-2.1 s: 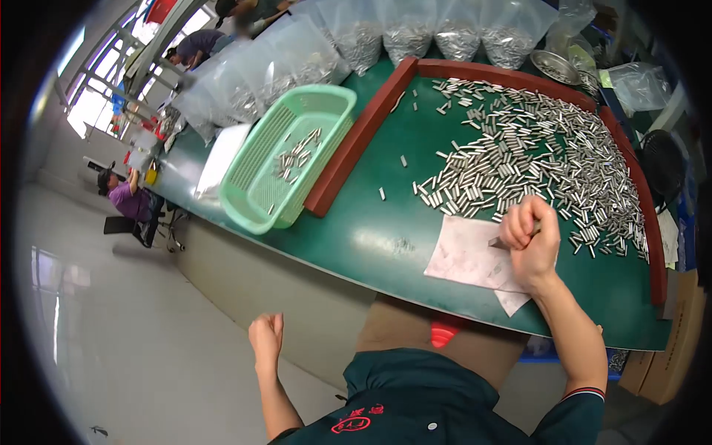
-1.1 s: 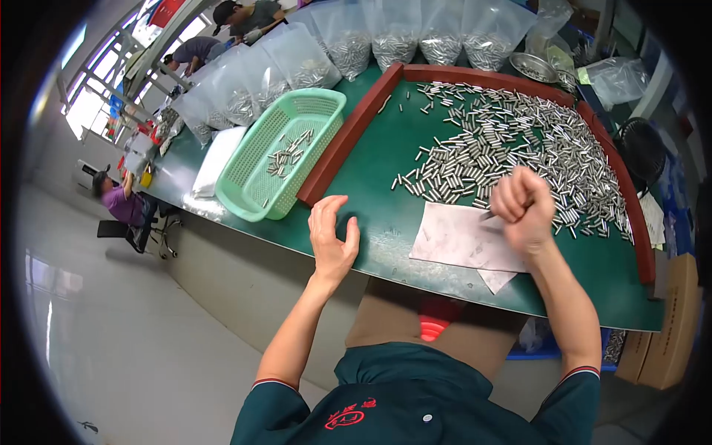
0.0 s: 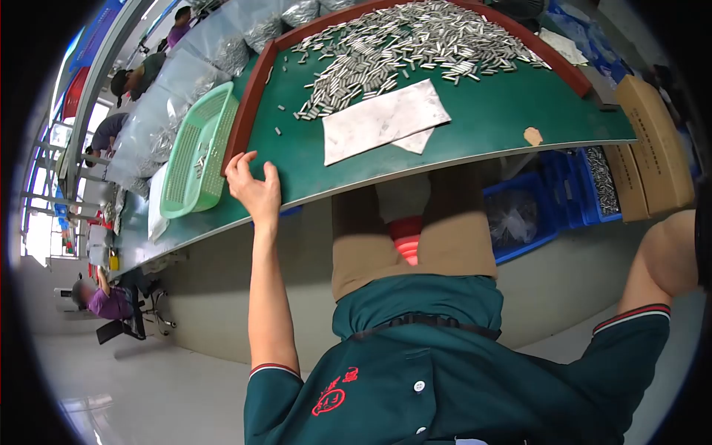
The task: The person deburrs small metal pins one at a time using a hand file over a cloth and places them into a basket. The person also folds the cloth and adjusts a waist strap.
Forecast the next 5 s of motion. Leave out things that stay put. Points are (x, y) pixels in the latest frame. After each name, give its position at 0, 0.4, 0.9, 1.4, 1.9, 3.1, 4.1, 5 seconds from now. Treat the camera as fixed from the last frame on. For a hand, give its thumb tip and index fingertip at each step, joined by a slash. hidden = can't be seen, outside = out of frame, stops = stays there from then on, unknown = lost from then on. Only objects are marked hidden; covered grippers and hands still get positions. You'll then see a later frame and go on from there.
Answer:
hand file with taped handle: (557, 69) (639, 92) (587, 92) (606, 133) (607, 138) (561, 82) (419, 110) (419, 110)
left hand: (264, 165)/(252, 155) (265, 165)/(251, 154) (261, 166)/(247, 157) (264, 162)/(250, 155) (259, 165)/(245, 159) (261, 140)/(256, 133) (113, 152)/(121, 121) (82, 312)/(82, 277)

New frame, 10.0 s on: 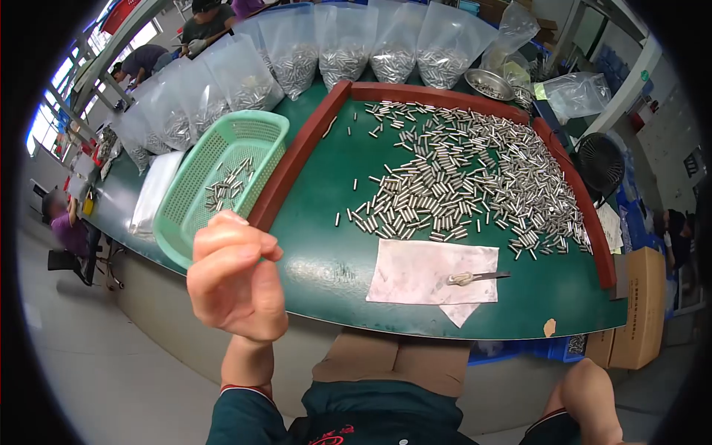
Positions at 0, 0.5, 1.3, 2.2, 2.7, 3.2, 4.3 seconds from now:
hand file with taped handle: (475, 277) (475, 277) (493, 262) (480, 246) (473, 237) (465, 246) (460, 250)
small metal pin: (337, 219) (337, 219) (347, 215) (426, 260) (427, 262) (425, 262) (399, 220)

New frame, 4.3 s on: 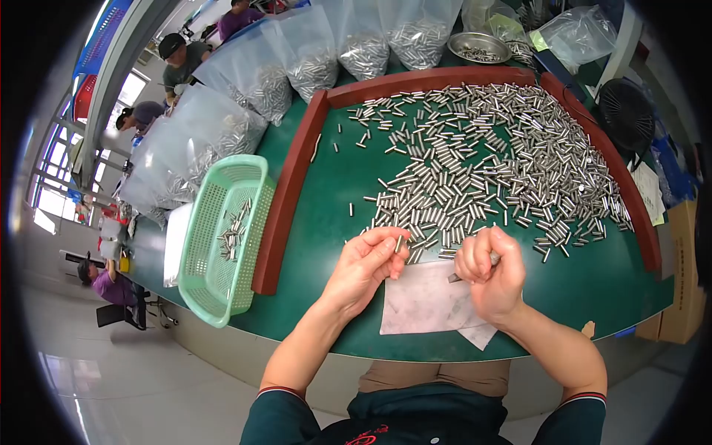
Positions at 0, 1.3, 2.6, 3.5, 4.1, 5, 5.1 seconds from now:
hand file with taped handle: (473, 268) (486, 266) hidden hidden (488, 264) (479, 265) (476, 266)
small metal pin: hidden hidden hidden (414, 259) (438, 278) stops
left hand: (392, 238)/(405, 236) (412, 260)/(411, 255) (391, 240)/(390, 250) (411, 260)/(409, 259) (434, 283)/(427, 279) stops

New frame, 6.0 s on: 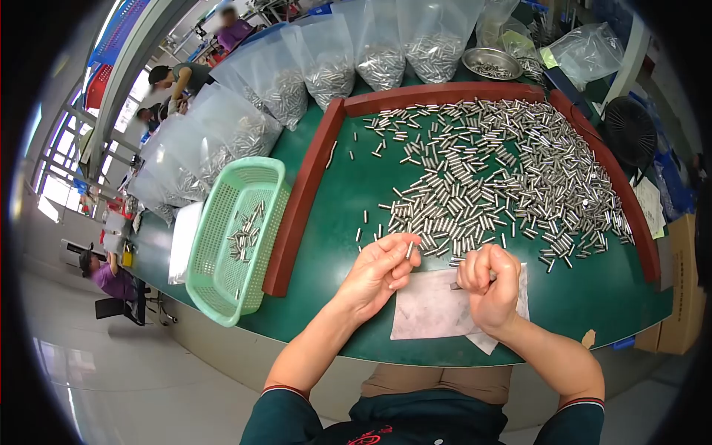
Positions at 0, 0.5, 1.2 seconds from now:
left hand: (399, 239)/(413, 240) (333, 229)/(323, 233) (397, 240)/(398, 249)

